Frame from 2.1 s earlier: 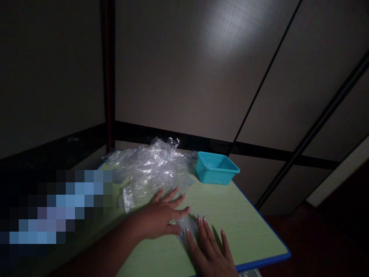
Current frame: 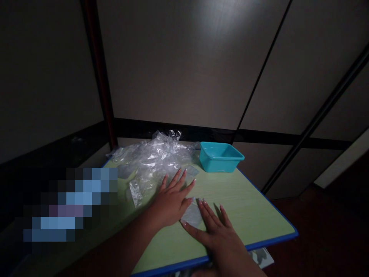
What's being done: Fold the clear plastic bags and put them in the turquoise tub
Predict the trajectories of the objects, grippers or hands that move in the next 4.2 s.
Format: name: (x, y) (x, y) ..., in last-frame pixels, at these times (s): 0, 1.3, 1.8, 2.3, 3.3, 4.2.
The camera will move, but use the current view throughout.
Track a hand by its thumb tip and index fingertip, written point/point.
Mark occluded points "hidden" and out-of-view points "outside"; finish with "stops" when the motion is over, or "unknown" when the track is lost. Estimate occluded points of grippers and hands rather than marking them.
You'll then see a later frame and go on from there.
small folded clear plastic bag: (192, 214) (191, 214) (190, 216) (189, 218) (199, 208) (203, 198)
right hand: outside/(186, 224) (200, 245)/(187, 221) (208, 210)/(205, 205) (193, 217)/(202, 210) (203, 207)/(205, 209) (209, 202)/(204, 202)

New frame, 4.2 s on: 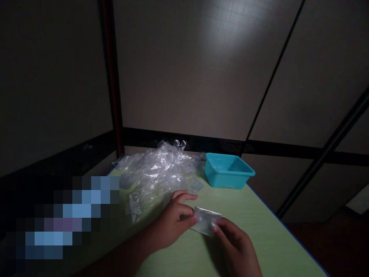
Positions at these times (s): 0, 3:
turquoise plastic tub: (228, 171) (238, 227)
right hand: (212, 227)/(207, 225) (245, 211)/(247, 210)

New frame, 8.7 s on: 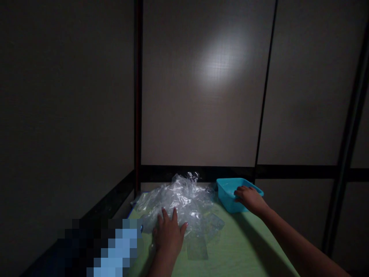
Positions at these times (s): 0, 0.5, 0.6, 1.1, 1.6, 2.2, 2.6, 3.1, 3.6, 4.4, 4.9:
large clear plastic bag: hidden (191, 218) (191, 218) (207, 220) (207, 228) (214, 256) (213, 267) outside outside (210, 264) (202, 255)
left hand: (182, 223)/(174, 209) (181, 225)/(178, 210) (182, 224)/(179, 210) (187, 216)/(183, 203) (175, 207)/(186, 205) (201, 225)/(198, 228) (204, 232)/(197, 234) (206, 241)/(206, 237) (206, 243)/(204, 244) (202, 232)/(200, 224) outside/(226, 255)
right hand: (239, 199)/(235, 197) (198, 231)/(198, 210) (203, 229)/(201, 216) (223, 200)/(221, 189) (235, 202)/(232, 218) (223, 203)/(219, 213) (214, 228)/(216, 230) (213, 241)/(216, 234) (212, 220)/(214, 223) (217, 220)/(218, 215) (224, 223)/(226, 218)

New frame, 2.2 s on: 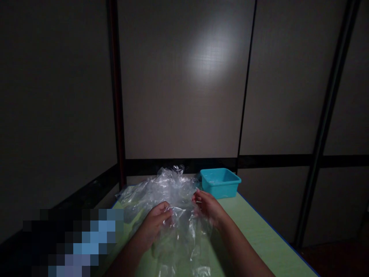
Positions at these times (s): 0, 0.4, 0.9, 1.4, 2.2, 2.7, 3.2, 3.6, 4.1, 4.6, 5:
large clear plastic bag: (183, 235) (181, 243) (183, 254) (183, 255) (183, 243) (178, 236) (178, 241) (180, 245) (182, 252) stops
left hand: (175, 209)/(173, 212) (177, 215)/(171, 217) (178, 222)/(180, 220) (178, 224)/(178, 226) (176, 215)/(175, 209) outside/(199, 234) (187, 247)/(179, 216) (194, 265)/(187, 218) (194, 276)/(188, 224) (194, 271)/(188, 222) (184, 258)/(182, 217)
right hand: (197, 189)/(194, 198) (187, 211)/(191, 213) (185, 223)/(191, 216) (189, 205)/(191, 208) (196, 206)/(198, 202) (203, 208)/(205, 204) (182, 217)/(179, 207) (184, 208)/(181, 203) (184, 211)/(184, 215) (185, 212)/(184, 201) (186, 223)/(190, 199)

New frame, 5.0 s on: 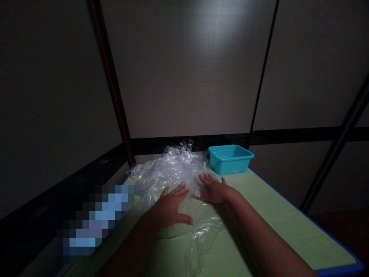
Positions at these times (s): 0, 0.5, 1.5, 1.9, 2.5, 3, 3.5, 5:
large clear plastic bag: (191, 221) (195, 218) (202, 210) (200, 212) (202, 208) (204, 212) (199, 213) (191, 221)
left hand: (195, 225)/(191, 190) (205, 243)/(196, 194) (197, 220)/(201, 204) (198, 218)/(198, 197) (199, 221)/(199, 200) (199, 231)/(205, 206) (203, 231)/(201, 200) (181, 199)/(180, 195)
right hand: (195, 196)/(199, 174) (196, 190)/(196, 178) (215, 214)/(204, 195) (217, 220)/(206, 189) (219, 203)/(213, 185) (217, 207)/(210, 189) (220, 233)/(207, 196) (234, 247)/(206, 201)

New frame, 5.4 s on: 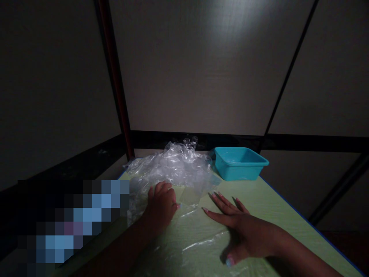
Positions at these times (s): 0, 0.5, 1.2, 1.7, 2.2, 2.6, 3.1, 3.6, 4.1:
large clear plastic bag: (189, 237) (189, 235) (195, 240) (197, 241) (194, 242) (197, 240) stops
left hand: (173, 205)/(175, 202) (180, 199)/(182, 200) (189, 219)/(195, 222) (190, 226)/(194, 230) (188, 206)/(190, 203) (194, 243)/(198, 206) (193, 231)/(197, 205) (187, 255)/(186, 206) (199, 265)/(199, 206)
right hand: (232, 270)/(207, 210) (227, 256)/(209, 207) (212, 235)/(201, 208) (209, 231)/(195, 207) (209, 256)/(193, 216) (210, 261)/(193, 218) (211, 266)/(193, 221) (212, 264)/(194, 220) (212, 261)/(196, 211)

